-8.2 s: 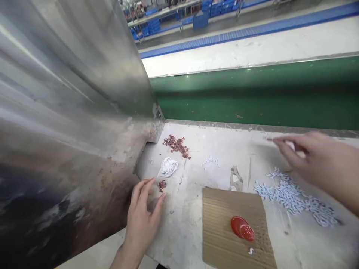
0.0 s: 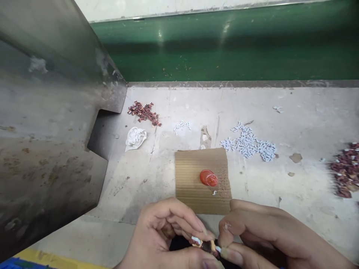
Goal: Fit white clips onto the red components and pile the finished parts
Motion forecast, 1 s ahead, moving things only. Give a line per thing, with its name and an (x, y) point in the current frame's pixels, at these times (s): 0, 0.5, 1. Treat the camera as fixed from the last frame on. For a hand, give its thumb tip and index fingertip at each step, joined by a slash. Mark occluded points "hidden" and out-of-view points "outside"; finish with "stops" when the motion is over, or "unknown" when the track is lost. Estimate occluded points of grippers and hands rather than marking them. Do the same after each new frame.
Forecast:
red component: (205, 244) (201, 245) (206, 254)
left hand: outside/(204, 234) outside/(195, 234) (216, 264)/(214, 242)

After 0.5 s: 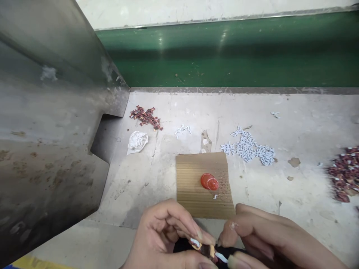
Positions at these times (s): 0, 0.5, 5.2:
red component: (204, 249) (209, 257) hidden
left hand: outside/(198, 237) (219, 268)/(217, 245) unknown

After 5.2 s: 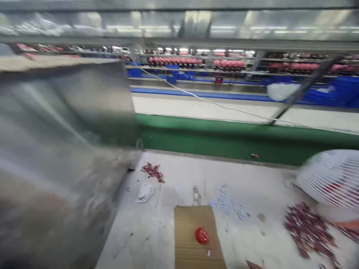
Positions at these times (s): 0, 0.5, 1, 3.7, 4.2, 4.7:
pile of white clips: (228, 204) (228, 204) (221, 203) (239, 211) stops
handful of red components: hidden hidden (145, 241) (157, 226) stops

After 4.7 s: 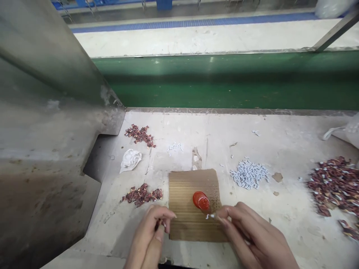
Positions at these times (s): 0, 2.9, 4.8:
small white clip: (211, 216) (216, 183) hidden
red component: (161, 223) (207, 181) (282, 109)
left hand: (163, 224)/(176, 220) (165, 235)/(161, 214) outside/(226, 253)
right hand: (220, 221)/(215, 225) (224, 168)/(218, 166) unknown

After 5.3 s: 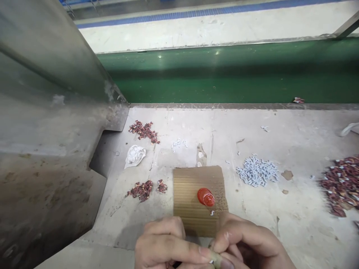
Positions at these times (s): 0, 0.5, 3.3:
left hand: outside/(216, 258) (161, 212)/(168, 200) (180, 241)/(177, 215)

